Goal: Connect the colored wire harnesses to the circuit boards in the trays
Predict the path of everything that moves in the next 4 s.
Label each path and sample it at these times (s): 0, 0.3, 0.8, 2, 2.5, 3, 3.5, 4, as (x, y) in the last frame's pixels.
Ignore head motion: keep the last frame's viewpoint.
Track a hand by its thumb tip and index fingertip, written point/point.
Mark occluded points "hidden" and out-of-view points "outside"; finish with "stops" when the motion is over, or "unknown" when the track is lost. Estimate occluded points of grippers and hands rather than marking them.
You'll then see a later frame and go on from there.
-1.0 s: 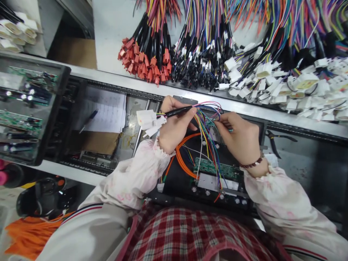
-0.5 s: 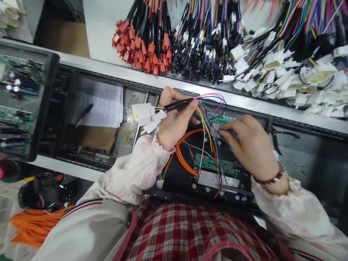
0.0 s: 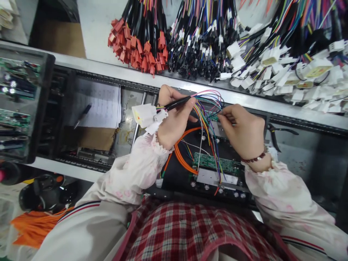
wire harness with white connectors: (181, 102) (182, 103) (186, 104) (189, 104) (189, 103) (188, 103) (185, 99) (186, 100)
left hand: (197, 98)/(178, 100) (198, 97)/(180, 101) (199, 99)/(187, 102) (197, 100)/(185, 102) (197, 99)/(187, 102) (198, 98)/(185, 102) (199, 95)/(183, 98) (204, 97)/(184, 97)
right hand: (220, 117)/(220, 117) (221, 117)/(220, 117) (221, 120)/(220, 121) (219, 120)/(219, 121) (220, 121)/(220, 121) (222, 117)/(225, 115) (254, 135)/(252, 137) (248, 119)/(248, 117)

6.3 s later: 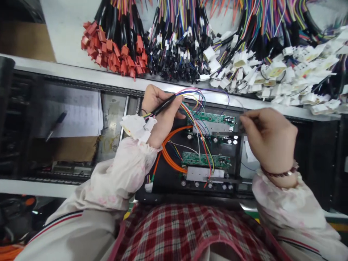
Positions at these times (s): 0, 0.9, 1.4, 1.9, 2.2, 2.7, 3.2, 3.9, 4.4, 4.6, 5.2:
right hand: (241, 121)/(239, 123) (230, 117)/(231, 117) (228, 127)/(231, 126) (225, 116)/(225, 115) (222, 116)/(222, 116) (221, 116)/(222, 116) (209, 127)/(210, 129) (218, 115)/(217, 115) (219, 115)/(218, 116) (219, 115)/(218, 115) (212, 116)/(211, 116)

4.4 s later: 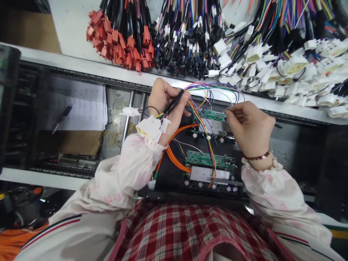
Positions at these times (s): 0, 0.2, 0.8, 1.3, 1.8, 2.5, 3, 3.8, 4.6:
left hand: (196, 91)/(175, 94) (194, 92)/(174, 95) (192, 93)/(176, 96) (197, 90)/(179, 94) (195, 89)/(176, 95) (191, 92)/(184, 99) (192, 92)/(176, 96) stops
right hand: (228, 113)/(226, 113) (227, 113)/(226, 112) (220, 113)/(219, 113) (218, 111)/(217, 112) (213, 125)/(216, 126) (221, 114)/(222, 113) (221, 113)/(220, 113) (226, 152)/(227, 156) (250, 124)/(251, 125)

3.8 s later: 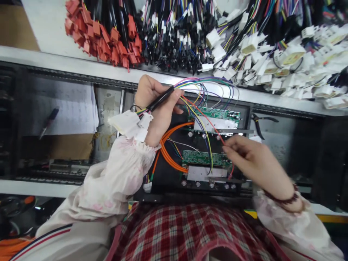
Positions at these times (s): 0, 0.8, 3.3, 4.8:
left hand: (185, 88)/(167, 94) (188, 88)/(169, 94) (186, 88)/(177, 95) (180, 88)/(170, 93)
right hand: (223, 150)/(225, 155) (247, 121)/(248, 121) (244, 129)/(242, 127) (225, 143)/(227, 143)

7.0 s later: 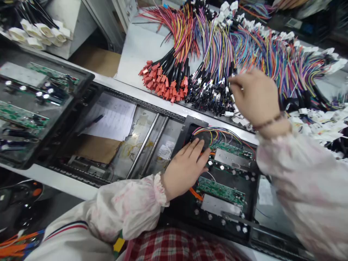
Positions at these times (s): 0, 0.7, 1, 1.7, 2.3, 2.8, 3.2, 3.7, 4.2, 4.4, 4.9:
wire harness with white connectors: (200, 135) (215, 128) stops
wire harness with black connectors: hidden (234, 78) (242, 79) (228, 98) (212, 132) (212, 131) (208, 127) (194, 123) (194, 120) stops
left hand: (207, 169)/(208, 151) (194, 156)/(201, 149) (192, 136)/(197, 128) (244, 112)/(249, 116) (223, 141)/(211, 129) (227, 140)/(213, 131) (219, 134)/(207, 127) (209, 125)/(203, 127) (208, 123)/(197, 122) stops
right hand: (226, 91)/(224, 86) (245, 74)/(245, 80) (254, 79)/(250, 79) unknown

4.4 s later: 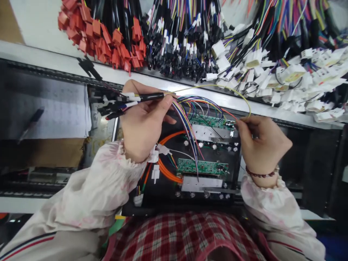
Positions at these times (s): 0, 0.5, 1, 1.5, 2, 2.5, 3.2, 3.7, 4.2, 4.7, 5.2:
right hand: (238, 122)/(237, 121) (235, 122)/(235, 123) (231, 123)/(236, 121) (208, 120)/(206, 118) (206, 119)/(205, 118) (206, 120)/(205, 118) (207, 121)/(205, 121) (207, 122)/(205, 123) (204, 122)/(202, 121) (202, 119)/(201, 118) (202, 119)/(199, 118)

